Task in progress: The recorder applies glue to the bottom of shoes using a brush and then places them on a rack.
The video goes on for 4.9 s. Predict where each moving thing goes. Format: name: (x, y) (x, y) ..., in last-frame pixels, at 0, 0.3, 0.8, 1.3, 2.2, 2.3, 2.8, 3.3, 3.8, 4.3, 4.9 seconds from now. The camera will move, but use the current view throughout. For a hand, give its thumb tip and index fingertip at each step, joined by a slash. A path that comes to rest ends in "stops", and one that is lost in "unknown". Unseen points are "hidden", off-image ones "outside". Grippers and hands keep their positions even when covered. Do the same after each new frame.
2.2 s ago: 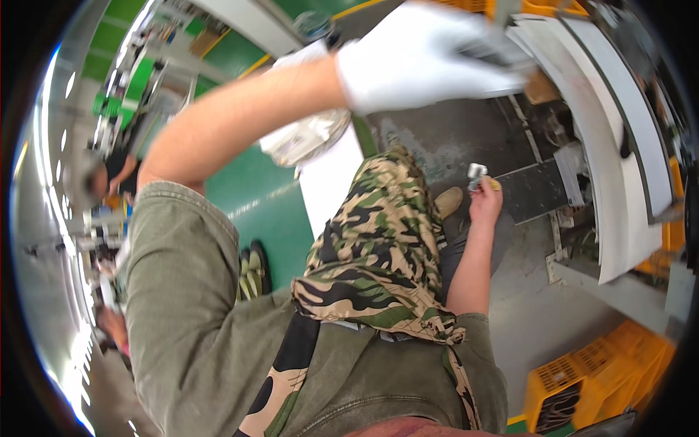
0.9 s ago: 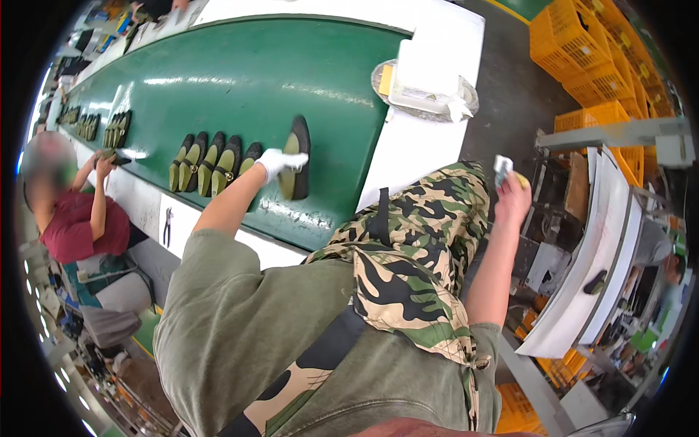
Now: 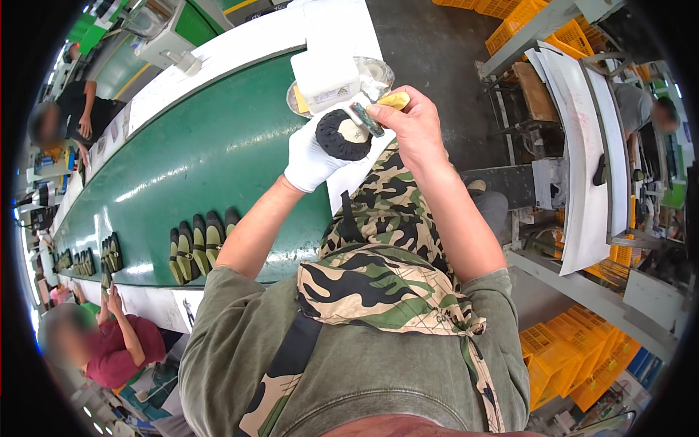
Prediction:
yellow-handled glue brush: (380, 109) (403, 81) (412, 129) (448, 123) (486, 161) (483, 159) (484, 152) (482, 154) (481, 150) (415, 86) (381, 75)
green and black shoe: (343, 134) (370, 123) (379, 137) (429, 138) (584, 139) (604, 139) (620, 125) (613, 119) (606, 113) (599, 108) (599, 108)
green and black shoe: (232, 222) (232, 222) (232, 222) (232, 222) (232, 222) (232, 222) (232, 222) (232, 222) (232, 222) (254, 238) (243, 237)
left hand: (363, 147)/(352, 110) (377, 164)/(378, 122) (357, 122)/(386, 111) (392, 110)/(407, 101) (555, 96)/(545, 100) (578, 100)/(569, 99) (626, 105)/(622, 102) (592, 103)/(593, 96) (276, 127)/(263, 117) (265, 241)/(244, 246) (253, 250)/(234, 245)
right hand: (371, 106)/(379, 100) (394, 78)/(407, 74) (409, 136)/(423, 125) (441, 130)/(460, 128) (483, 160)/(488, 163) (480, 158)/(485, 161) (482, 151)/(485, 154) (481, 153)/(482, 156) (483, 149)/(485, 150) (416, 89)/(420, 85) (387, 74)/(385, 72)

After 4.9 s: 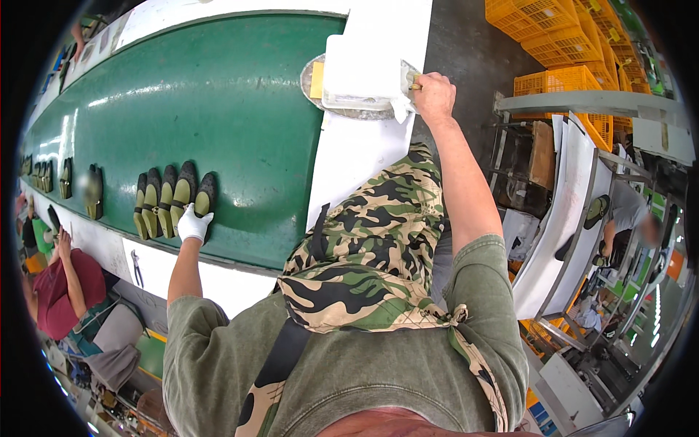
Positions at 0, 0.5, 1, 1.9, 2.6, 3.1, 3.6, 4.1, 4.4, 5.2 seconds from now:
yellow-handled glue brush: (413, 84) (420, 86) (442, 101) (349, 134) (381, 110) (403, 183) (466, 220) (498, 219) (489, 208) (479, 206)
green and black shoe: (204, 201) (209, 207) (248, 165) (283, 179) (323, 204) (352, 181) (447, 182) (582, 217) (605, 249) (591, 248)
left hand: (211, 215)/(192, 204) (220, 213)/(202, 213) (232, 159)/(257, 139) (322, 187)/(304, 127) (323, 208)/(345, 170) (334, 151)/(353, 133) (421, 143)/(431, 113) (577, 186)/(575, 166) (619, 245)/(614, 232) (430, 132)/(425, 106)
right hand: (420, 87)/(418, 83) (424, 90)/(425, 87) (442, 98)/(445, 96) (343, 134)/(357, 124) (372, 108)/(400, 105) (399, 188)/(417, 182) (459, 228)/(474, 223) (498, 219)/(500, 222) (488, 207)/(490, 209) (482, 204)/(483, 204)

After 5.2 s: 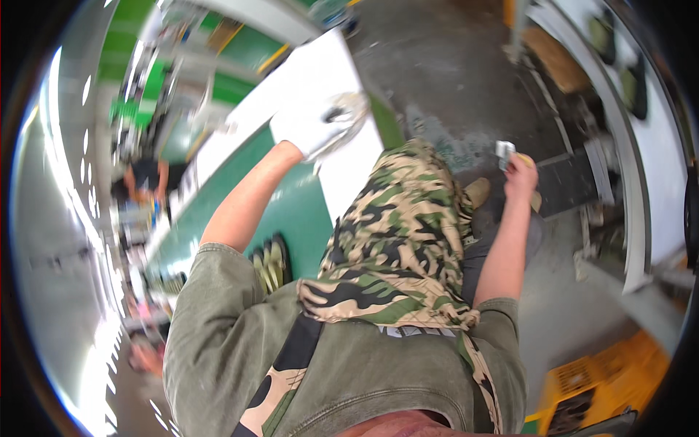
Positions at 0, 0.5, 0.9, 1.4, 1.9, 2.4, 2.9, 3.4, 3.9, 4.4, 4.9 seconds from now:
yellow-handled glue brush: (512, 156) (498, 137) (460, 112) (456, 115) (434, 107) (319, 140) (320, 144) (268, 158) (291, 145) (356, 174) (478, 166)
green and black shoe: (280, 260) (280, 255) (294, 253) (286, 258) (273, 248) (264, 181) (274, 189) (290, 173) (295, 185) (318, 165) (427, 63)
left hand: (349, 125)/(343, 111) (292, 260)/(281, 263) (303, 266)/(292, 262) (297, 266)/(284, 265) (280, 248)/(274, 252) (290, 191)/(278, 165) (306, 184)/(295, 164) (324, 176)/(306, 148) (289, 190)/(323, 160) (306, 154)/(332, 137) (405, 35)/(424, 24)
right hand: (512, 153)/(516, 152) (504, 134)/(506, 136) (466, 109)/(468, 109) (461, 109)/(463, 109) (434, 104)/(438, 103) (317, 142)/(322, 132) (314, 145)/(321, 137) (262, 161)/(269, 150) (290, 148)/(296, 139) (353, 185)/(366, 173) (477, 168)/(485, 167)

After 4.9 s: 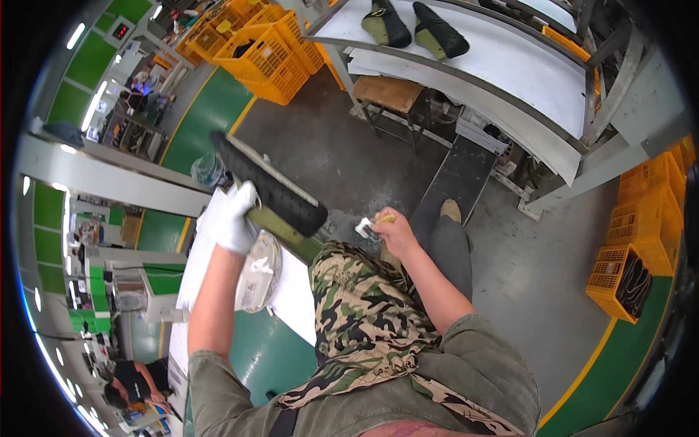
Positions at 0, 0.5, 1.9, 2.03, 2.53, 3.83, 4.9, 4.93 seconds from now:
yellow-handled glue brush: (374, 224) (381, 213) (363, 186) (341, 193) (312, 235) (229, 312) (253, 302) (257, 304)
green and black shoe: (271, 194) (516, 25) hidden hidden hidden hidden hidden hidden
green and black shoe: hidden hidden (286, 402) (286, 402) (287, 389) (217, 355) (226, 357) (226, 355)
left hand: (249, 184)/(259, 161) outside (301, 399)/(296, 408) (301, 397)/(298, 407) (294, 381)/(296, 384) (269, 319)/(249, 308) (257, 329)/(264, 300) (256, 327)/(263, 299)
right hand: (374, 227)/(379, 221) (380, 212)/(386, 208) (365, 180)/(364, 180) (343, 187)/(343, 188) (307, 235)/(310, 230) (225, 314)/(227, 304) (257, 305)/(256, 297) (262, 307)/(261, 298)

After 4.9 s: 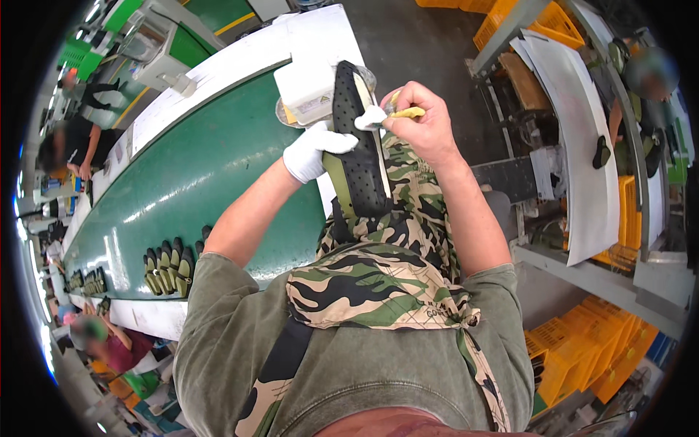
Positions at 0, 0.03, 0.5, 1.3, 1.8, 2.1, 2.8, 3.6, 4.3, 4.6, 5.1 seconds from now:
yellow-handled glue brush: (389, 116) (390, 121) (413, 127) (478, 169) (483, 161) (483, 160) (480, 173) (490, 145) (431, 112) (369, 111) (370, 110)
green and black shoe: (357, 142) (357, 140) (375, 136) (613, 62) (677, 195) (666, 199) hidden hidden hidden hidden hidden
green and black shoe: (208, 233) (208, 233) hidden hidden hidden hidden hidden (220, 248) (245, 209) (255, 139) (313, 131)
left hand: (350, 143)/(369, 123) (349, 140)/(367, 122) (367, 126)/(380, 109) (628, 49)/(619, 45) unknown
right hand: (387, 122)/(402, 115) (389, 127)/(405, 121) (408, 134)/(423, 129) (478, 168)/(481, 169) (482, 160)/(486, 164) (483, 160)/(487, 163) (486, 170)/(486, 172) (498, 140)/(494, 139) (429, 108)/(434, 107) (367, 108)/(375, 106) (366, 107)/(376, 104)

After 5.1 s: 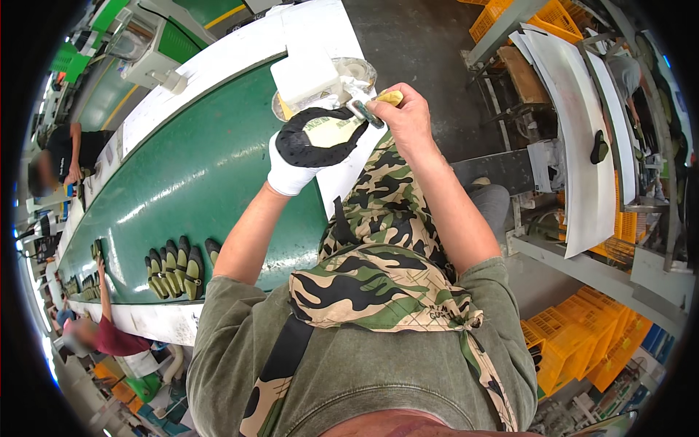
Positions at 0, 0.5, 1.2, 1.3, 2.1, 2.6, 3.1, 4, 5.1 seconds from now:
yellow-handled glue brush: (374, 106) (388, 101) (397, 81) (397, 74) (391, 134) (405, 115) (447, 156) (496, 163) (491, 150)
green and black shoe: (321, 137) (353, 127) (365, 126) (366, 128) (357, 138) (369, 137) (406, 122) (570, 123) hidden
left hand: (345, 141)/(351, 125) (371, 144)/(363, 109) (372, 164)/(370, 121) (367, 170)/(374, 125) (341, 127)/(369, 121) (353, 117)/(375, 113) (397, 101)/(412, 104) (573, 116)/(566, 112) unknown
right hand: (369, 103)/(379, 100) (385, 97)/(398, 95) (393, 78)/(403, 74) (390, 73)/(404, 70) (390, 140)/(401, 128) (399, 120)/(418, 117) (441, 165)/(458, 160) (495, 158)/(498, 163) (492, 149)/(495, 152)

